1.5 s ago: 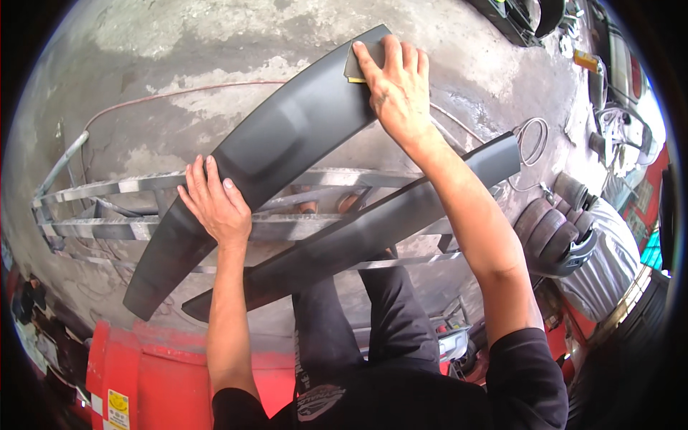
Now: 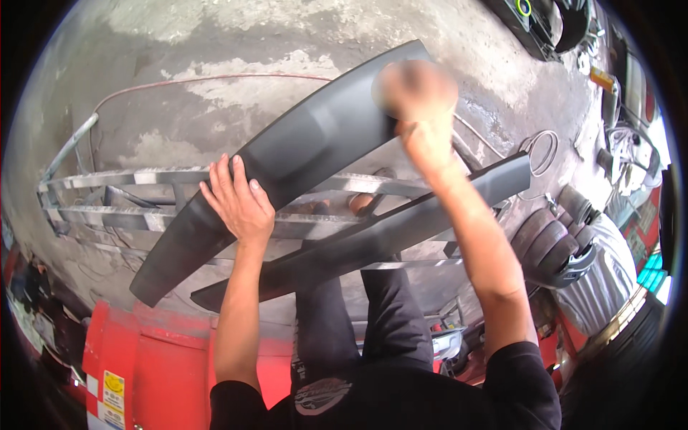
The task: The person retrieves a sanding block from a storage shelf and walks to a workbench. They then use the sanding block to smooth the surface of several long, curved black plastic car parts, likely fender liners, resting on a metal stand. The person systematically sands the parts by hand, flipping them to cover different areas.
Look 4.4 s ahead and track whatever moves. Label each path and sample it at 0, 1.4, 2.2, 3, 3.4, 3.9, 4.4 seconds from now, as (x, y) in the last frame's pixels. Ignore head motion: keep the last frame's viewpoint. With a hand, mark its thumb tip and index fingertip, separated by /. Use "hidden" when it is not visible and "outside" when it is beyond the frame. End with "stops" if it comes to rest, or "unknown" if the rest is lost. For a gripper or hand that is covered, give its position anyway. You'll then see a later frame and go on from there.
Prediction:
grey and yellow sanding block: (398, 88) (372, 248) (245, 181) (249, 182) (245, 184) (246, 182) (302, 187)
left hand: (251, 182)/(235, 157) (217, 327)/(207, 322) (215, 225)/(187, 205) (217, 233)/(189, 209) (218, 233)/(189, 209) (217, 232)/(188, 209) (320, 233)/(320, 206)
right hand: (404, 100)/(386, 66) (379, 263)/(370, 236) (263, 188)/(228, 176) (263, 190)/(229, 179) (265, 191)/(231, 179) (260, 191)/(224, 181) (312, 204)/(291, 170)

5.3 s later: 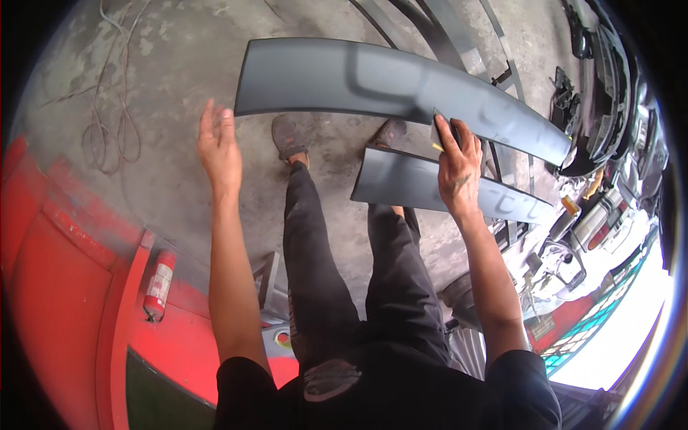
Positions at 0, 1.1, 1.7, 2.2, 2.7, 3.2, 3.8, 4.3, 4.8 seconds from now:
grey and yellow sanding block: (443, 131) (379, 90) (364, 86) (363, 87) (414, 102) (394, 81) (391, 79) (312, 97) (392, 236)
left hand: (228, 109)/(212, 100) (246, 92)/(247, 85) (249, 98)/(251, 87) (245, 97)/(248, 87) (241, 100)/(244, 90) (241, 99)/(243, 88) (241, 101)/(243, 90) (233, 101)/(226, 89) (394, 179)/(411, 152)
right hand: (449, 152)/(438, 118) (394, 107)/(366, 79) (381, 106)/(353, 79) (381, 108)/(356, 77) (412, 121)/(399, 85) (399, 104)/(385, 70) (397, 99)/(379, 68) (335, 124)/(315, 89) (389, 257)/(392, 226)

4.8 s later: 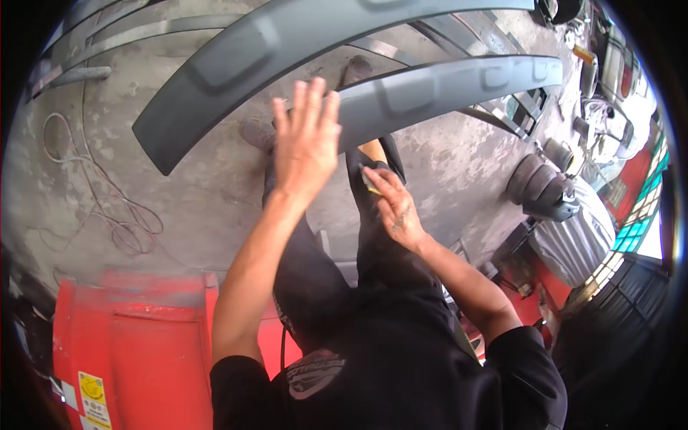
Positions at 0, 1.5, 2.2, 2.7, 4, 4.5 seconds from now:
grey and yellow sanding block: (372, 181) (387, 99) (348, 107) (365, 97) (358, 127) (312, 127)
left hand: (333, 127)/(330, 93) (288, 129)/(288, 119) (289, 127)/(295, 117) (282, 128)/(292, 118) (274, 135)/(289, 122) (280, 136)/(296, 117)
right hand: (382, 202)/(364, 172) (394, 110)/(378, 87) (354, 125)/(340, 94) (373, 110)/(355, 85) (370, 146)/(345, 125) (329, 146)/(301, 132)

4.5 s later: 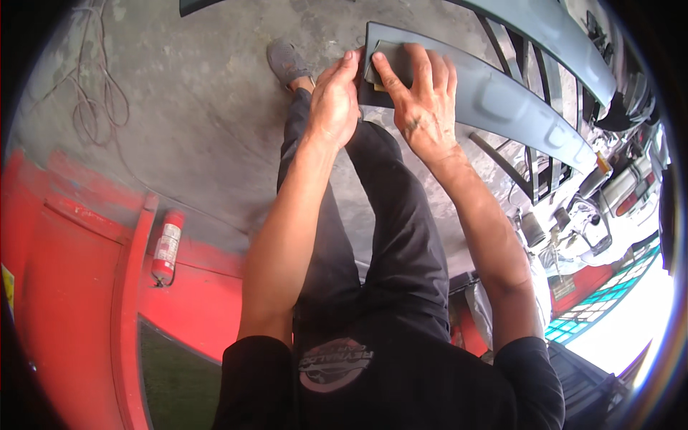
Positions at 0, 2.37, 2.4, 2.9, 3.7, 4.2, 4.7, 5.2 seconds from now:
grey and yellow sanding block: (387, 66) (487, 96) (474, 90) (468, 195) (527, 115) (541, 131) (547, 130) (442, 193)
left hand: (349, 51)/(371, 47) (376, 55)/(354, 39) (378, 56)/(351, 34) (490, 177)/(506, 168) (425, 65)/(426, 32) (430, 69)/(435, 37) (436, 69)/(444, 39) (525, 165)/(541, 153)
right hand: (389, 97)/(374, 61) (481, 114)/(494, 86) (469, 113)/(478, 81) (458, 194)/(469, 171) (514, 124)/(532, 106) (533, 143)/(549, 126) (535, 136)/(549, 121) (435, 216)/(449, 193)

